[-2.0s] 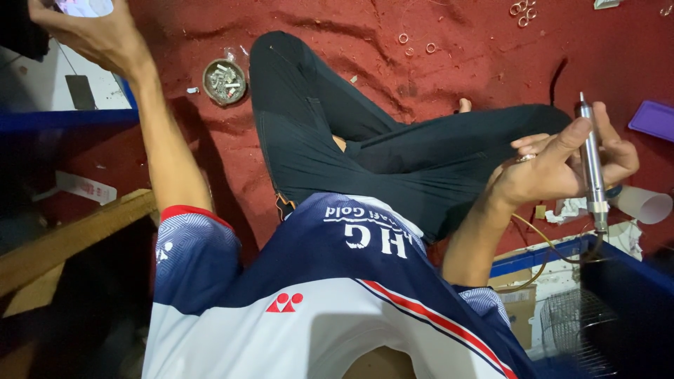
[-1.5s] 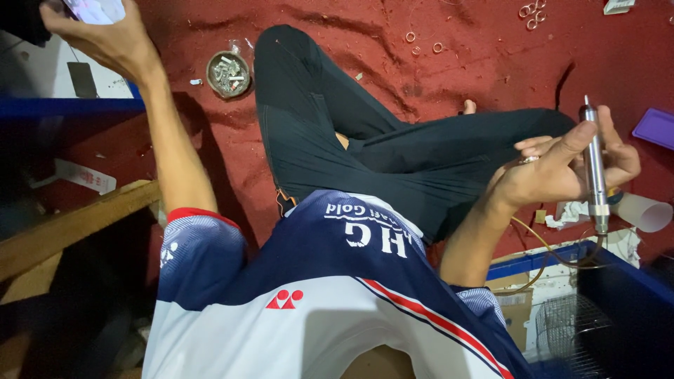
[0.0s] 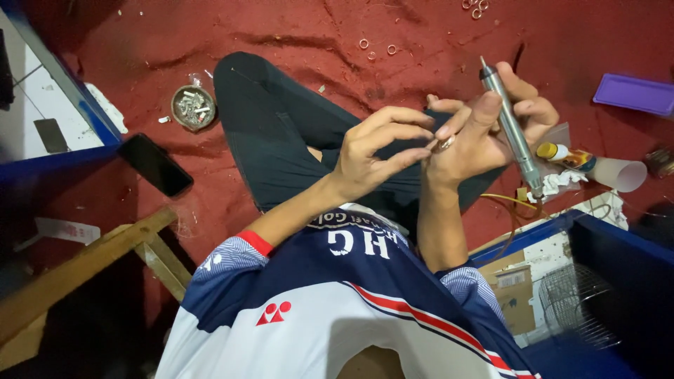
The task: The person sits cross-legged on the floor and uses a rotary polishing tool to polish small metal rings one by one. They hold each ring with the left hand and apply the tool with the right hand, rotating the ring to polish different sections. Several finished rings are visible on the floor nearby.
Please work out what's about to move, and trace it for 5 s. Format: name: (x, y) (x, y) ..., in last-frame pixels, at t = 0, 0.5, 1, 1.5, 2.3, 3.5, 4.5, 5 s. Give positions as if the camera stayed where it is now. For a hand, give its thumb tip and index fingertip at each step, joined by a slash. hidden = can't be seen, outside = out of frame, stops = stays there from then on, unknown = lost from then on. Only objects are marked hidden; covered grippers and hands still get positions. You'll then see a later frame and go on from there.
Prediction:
silver rotary polishing tool: (512, 128) (512, 139) (509, 164) (503, 150) (489, 189) stops
small metal ring: (447, 143) (445, 149) (414, 121) (400, 114) (413, 119) stops
left hand: (425, 153)/(428, 137) (436, 162)/(437, 153) (418, 137)/(410, 119) (417, 129)/(407, 109) (412, 131)/(416, 125) (413, 129)/(416, 125) (410, 130)/(417, 127) (405, 128)/(416, 127)
right hand: (500, 95)/(512, 105) (489, 105)/(514, 115) (478, 121)/(519, 134) (463, 125)/(502, 128) (435, 142)/(485, 165) (435, 146)/(479, 170) (440, 143)/(485, 167) (439, 144)/(485, 166)

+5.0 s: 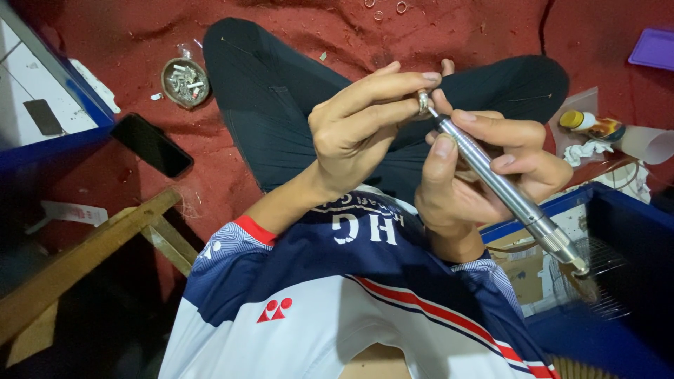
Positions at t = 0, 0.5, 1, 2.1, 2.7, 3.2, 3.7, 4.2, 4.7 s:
silver rotary polishing tool: (505, 189) (506, 192) (505, 191) (495, 198) (494, 196) (491, 198) (490, 199) (488, 200) (471, 203)
left hand: (408, 109)/(422, 108) (409, 109)/(424, 108) (409, 108)/(424, 108) (420, 114)/(423, 110) (423, 112)/(425, 107) (428, 118)/(428, 109) (429, 122)/(428, 109) (427, 122)/(426, 109) (421, 119)/(421, 109)
right hand: (448, 132)/(504, 158) (447, 136)/(501, 161) (448, 134)/(501, 163) (441, 143)/(497, 166) (440, 143)/(496, 165) (439, 142)/(495, 169) (439, 146)/(491, 170) (437, 148)/(492, 171) (427, 150)/(478, 174)

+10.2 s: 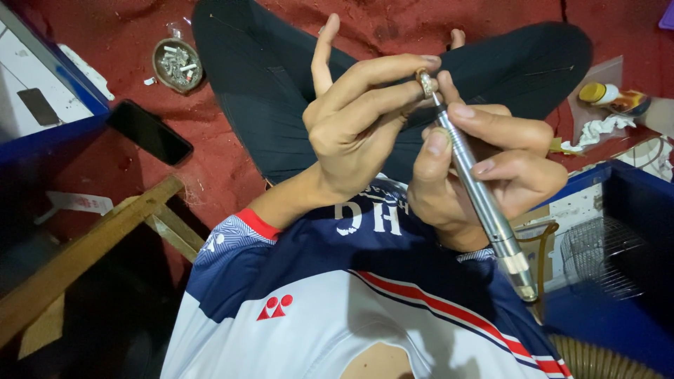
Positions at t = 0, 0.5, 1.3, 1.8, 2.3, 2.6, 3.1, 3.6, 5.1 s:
silver rotary polishing tool: (482, 196) (523, 188) (578, 162) (554, 196) (553, 194) (555, 193) (558, 189) (559, 186) (542, 198)
small metal ring: (425, 83) (427, 87) (434, 85) (441, 90) stops
left hand: (426, 93)/(427, 90) (435, 100)/(434, 92) (446, 108)/(446, 94) (433, 90)/(444, 101) (435, 95)/(442, 103) (436, 97)/(442, 104) (435, 97)/(442, 104) (433, 99)/(438, 105) (430, 93)/(441, 103)
right hand: (437, 135)/(489, 162) (476, 124)/(532, 147) (501, 104)/(578, 133) (463, 124)/(542, 157) (461, 123)/(537, 153) (464, 122)/(539, 152) (471, 124)/(543, 147) (473, 118)/(542, 144) (457, 123)/(531, 154)

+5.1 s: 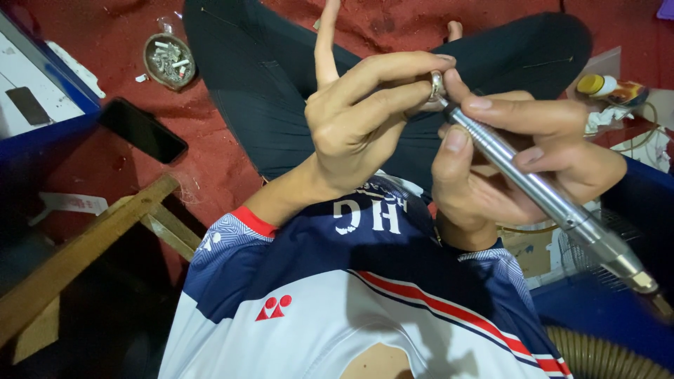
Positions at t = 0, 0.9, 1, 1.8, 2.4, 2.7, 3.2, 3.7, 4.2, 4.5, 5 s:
silver rotary polishing tool: (541, 193) (537, 190) (533, 197) (530, 198) (551, 185) (529, 185) (578, 169) (546, 208) stops
small metal ring: (437, 85) (436, 84) (436, 85) (434, 87) (434, 99) (419, 93) (439, 85) (437, 96) stops
left hand: (425, 86)/(437, 96) (429, 83)/(436, 96) (429, 86)/(437, 98) (431, 90)/(435, 101) (449, 118)/(434, 88) (446, 113)/(412, 104) (442, 106)/(439, 86) (429, 104)/(433, 113) stops
right hand: (454, 116)/(530, 148) (451, 121)/(526, 152) (446, 127)/(523, 156) (444, 131)/(520, 154) (512, 139)/(556, 161) (494, 146)/(533, 163) (519, 110)/(588, 134) (466, 138)/(538, 164) (465, 133)/(534, 158) (470, 136)/(537, 154) (465, 138)/(532, 156)

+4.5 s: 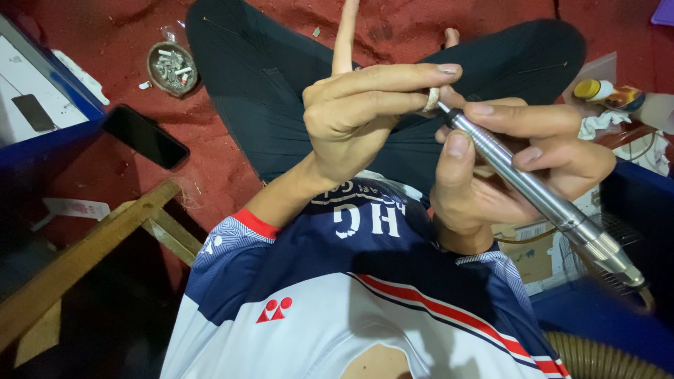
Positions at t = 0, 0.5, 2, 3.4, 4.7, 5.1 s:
silver rotary polishing tool: (536, 194) (533, 193) (526, 197) (526, 197) (517, 202) (517, 202)
right hand: (462, 128)/(527, 146) (456, 130)/(521, 147) (445, 134)/(513, 149) (451, 135)/(516, 147) (445, 137)/(509, 156) (446, 140)/(511, 157)

